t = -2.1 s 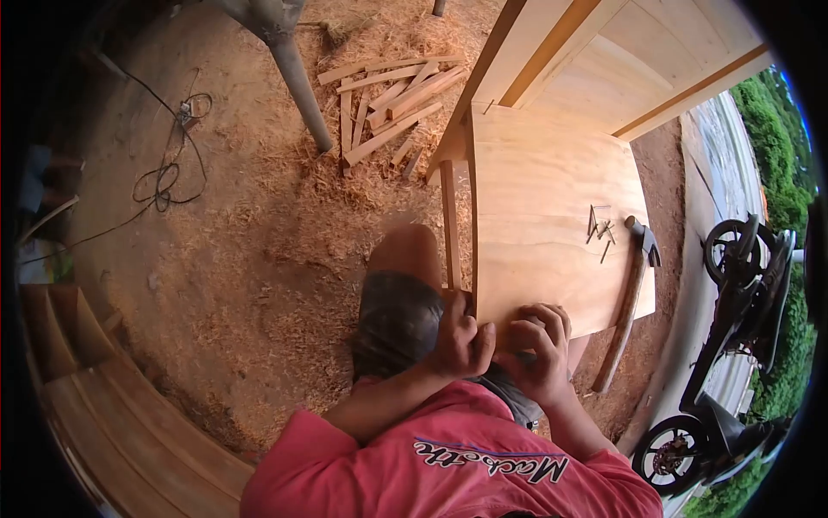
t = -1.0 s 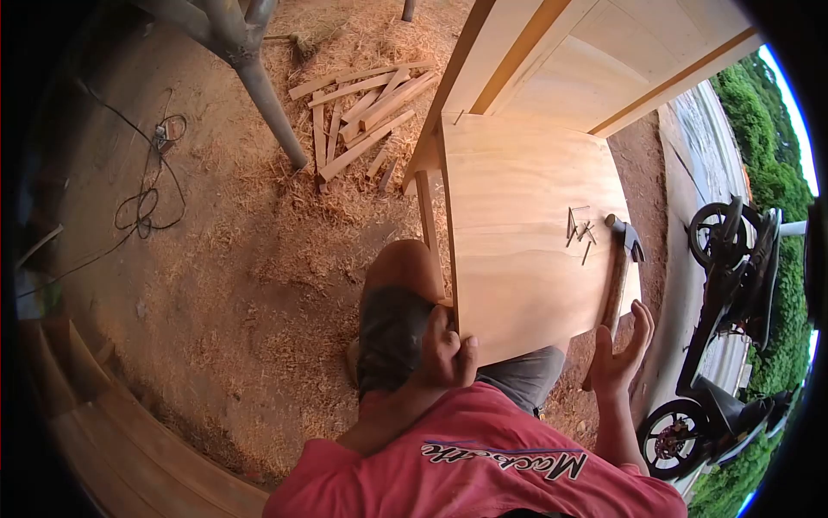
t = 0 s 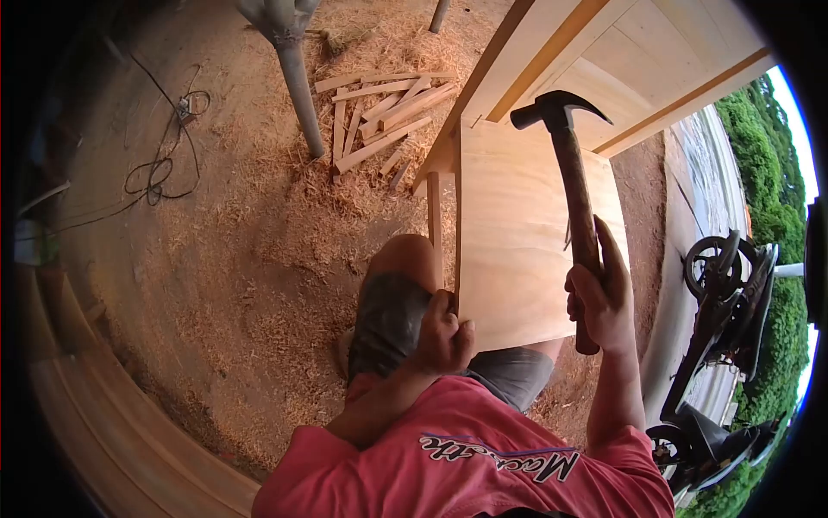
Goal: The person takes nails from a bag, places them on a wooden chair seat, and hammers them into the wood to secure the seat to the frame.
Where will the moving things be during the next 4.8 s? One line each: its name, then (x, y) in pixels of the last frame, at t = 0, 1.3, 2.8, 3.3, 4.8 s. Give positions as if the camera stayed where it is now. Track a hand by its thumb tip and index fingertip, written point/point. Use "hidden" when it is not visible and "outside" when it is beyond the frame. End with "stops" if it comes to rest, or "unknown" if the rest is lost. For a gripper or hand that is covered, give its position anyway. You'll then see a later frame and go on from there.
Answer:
claw hammer with wooden handle: (576, 201) (617, 130) (550, 230) (542, 222) (535, 180)
left hand: (473, 324)/(461, 326) (471, 323)/(464, 322) (470, 140)/(482, 141) (461, 148)/(474, 143) (467, 134)/(482, 130)
right hand: (581, 272)/(588, 231) (603, 226)/(630, 174) (537, 278)/(537, 260) (537, 247)/(532, 219) (534, 220)/(552, 179)

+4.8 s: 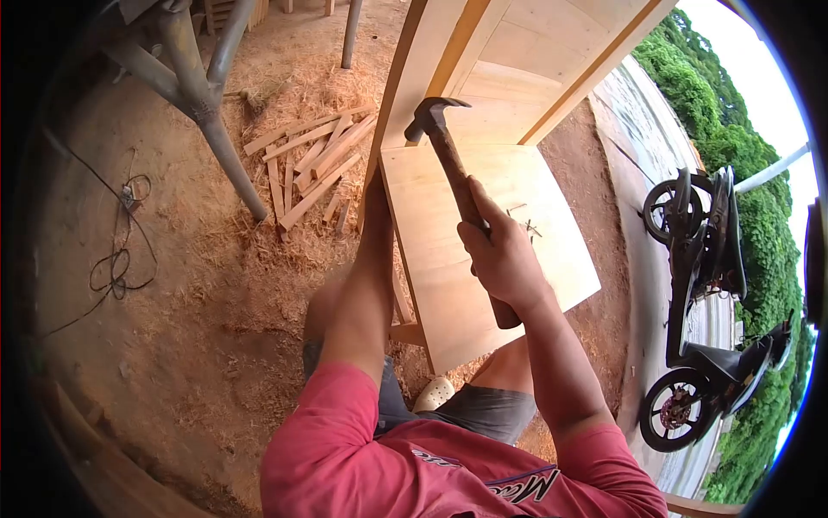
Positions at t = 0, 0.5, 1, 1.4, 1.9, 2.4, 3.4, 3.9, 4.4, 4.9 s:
claw hammer with wooden handle: (461, 192) (440, 204) (440, 216) (595, 338) (598, 368) hidden hidden hidden (572, 317) (572, 317)
light wooden chair: (476, 181) (470, 179) (467, 191) (464, 201) (440, 189) (437, 195) (476, 173) (485, 166) (497, 168) (491, 160)
bunch of nails: (529, 227) (529, 227) (529, 227) (529, 227) (529, 227) (529, 227) (529, 227) (529, 227) (529, 227) (545, 206)
right hand: (468, 230)/(476, 186) (459, 234)/(467, 188) (447, 259)/(457, 216) (580, 385)/(589, 351) (600, 360)/(600, 358) (589, 261)/(577, 253) (584, 256)/(578, 250) (584, 253)/(576, 249) (585, 252)/(586, 254) (569, 221)/(574, 209)

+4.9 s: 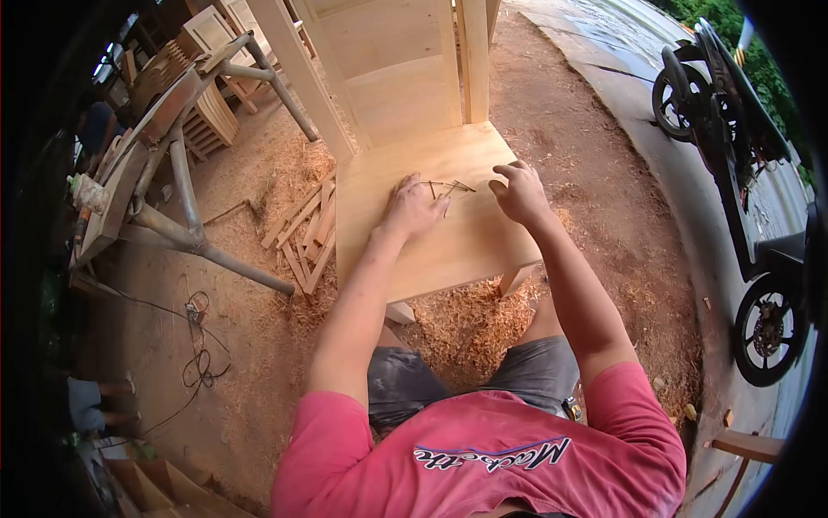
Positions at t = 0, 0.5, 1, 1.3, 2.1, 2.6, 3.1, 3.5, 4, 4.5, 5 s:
light wooden chair: (427, 168) (427, 168) (427, 168) (427, 168) (427, 168) (427, 168) (427, 168) (428, 170) (411, 132) (390, 108) (382, 108)
bunch of nails: (448, 192) (441, 207) (441, 215) (432, 208) hidden hidden (461, 226) (601, 265) (536, 288) (495, 324) (494, 309)
left hand: (434, 198)/(417, 179) (431, 197)/(435, 176) (435, 189)/(432, 181) (424, 205)/(428, 197) (406, 222)/(414, 217) (393, 221)/(391, 223) (449, 215)/(434, 205) (448, 289)/(415, 299) (410, 175)/(392, 172) (371, 98)/(359, 105) (365, 96)/(352, 103)
right hand: (497, 187)/(502, 171) (467, 217)/(464, 200) (453, 225)/(460, 224) (485, 219)/(476, 214) (459, 232)/(466, 225) (457, 217)/(449, 217) (477, 197)/(463, 197) (618, 242)/(612, 238) (538, 263)/(533, 267) (492, 308)/(488, 306) (490, 301)/(480, 307)

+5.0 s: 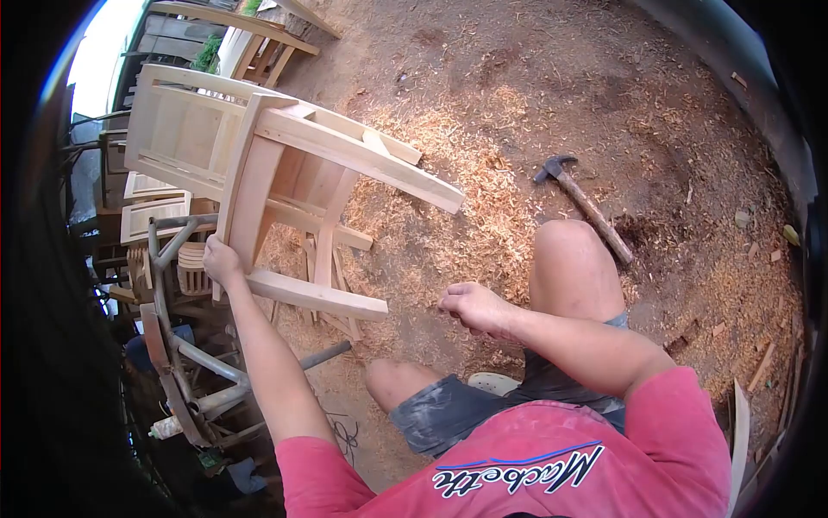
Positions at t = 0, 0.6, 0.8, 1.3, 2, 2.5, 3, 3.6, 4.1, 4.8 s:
light wooden chair: (265, 175) (291, 161) (283, 153) (280, 144) (265, 178) (261, 182) (261, 188) (311, 210) (308, 202) (318, 199)
bunch of nails: (455, 308) (487, 306) (494, 308) (490, 312) (455, 300) hidden hidden hidden hidden (311, 248)
left hand: (210, 234)/(217, 236) (209, 225)/(224, 227) (211, 220)/(225, 219) (210, 217)/(222, 215) (207, 222)/(214, 227) (233, 256)/(236, 255) (281, 299)/(287, 300) (304, 360)/(320, 355) (312, 368)/(328, 361) (320, 364)/(333, 356)
right hand: (443, 306)/(439, 315) (473, 294)/(469, 292) (477, 297)/(475, 298) (474, 305)/(470, 302) (460, 297)/(445, 292) (460, 233)/(456, 240) (258, 217)/(259, 208) (337, 263)/(327, 261) (358, 255)/(347, 255) (316, 249)/(314, 246)

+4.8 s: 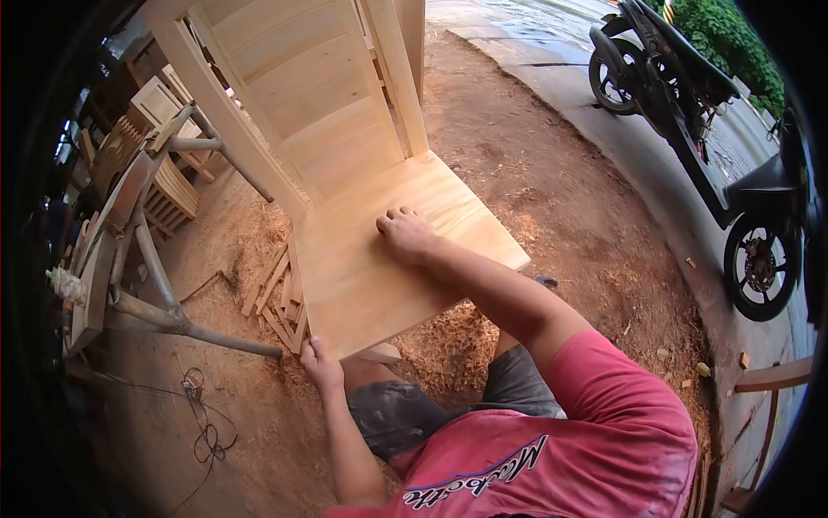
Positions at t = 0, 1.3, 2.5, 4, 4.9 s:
claw hammer with wooden handle: (547, 284) (559, 319) (575, 278) (431, 331) (386, 342)
light wooden chair: (375, 207) (298, 377) stops
bunch of nails: (392, 231) (410, 237) stops
single metal nail: hidden (369, 239) (316, 352) hidden (331, 342)
left hand: (311, 337)/(322, 337) (362, 245)/(363, 238) (301, 352)/(302, 349) (326, 339)/(330, 333) (326, 342)/(329, 338)
right hand: (391, 235)/(385, 232) (557, 352)/(573, 339) (538, 300)/(536, 295) (387, 386)/(395, 377) (397, 389)/(408, 375)

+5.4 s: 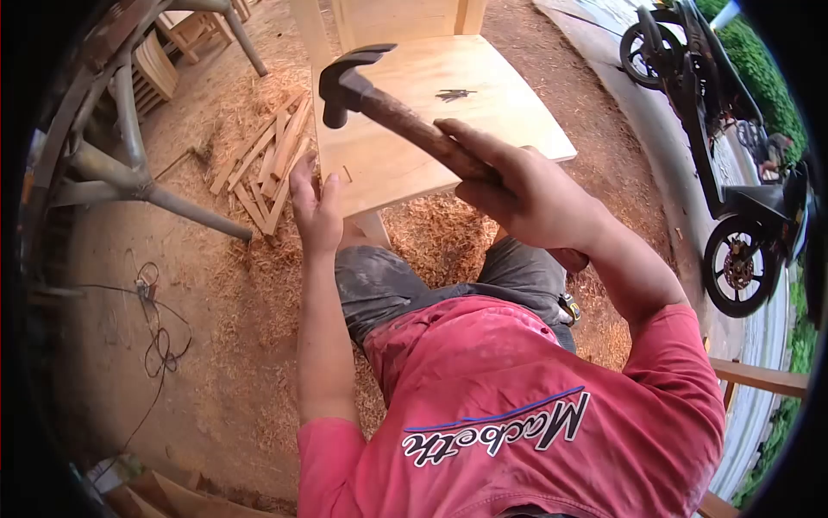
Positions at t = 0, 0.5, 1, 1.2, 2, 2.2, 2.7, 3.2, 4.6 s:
claw hammer with wooden handle: (427, 137) (407, 143) (413, 116) (403, 122) (393, 147) (484, 91) (394, 176) (396, 137) (518, 130)
left hand: (332, 174)/(327, 157) (313, 179)/(337, 191) (317, 184)/(339, 194) (313, 182)/(336, 197) (313, 183)/(335, 203) (317, 187)/(337, 206) (316, 182)/(338, 197) (311, 174)/(327, 191) (324, 172)/(319, 179)
right hand: (472, 189)/(450, 126) (454, 189)/(418, 132) (451, 159)/(432, 85) (462, 168)/(431, 110) (449, 181)/(417, 132) (474, 159)/(456, 86) (447, 181)/(423, 129) (435, 155)/(407, 119) (519, 154)/(511, 142)

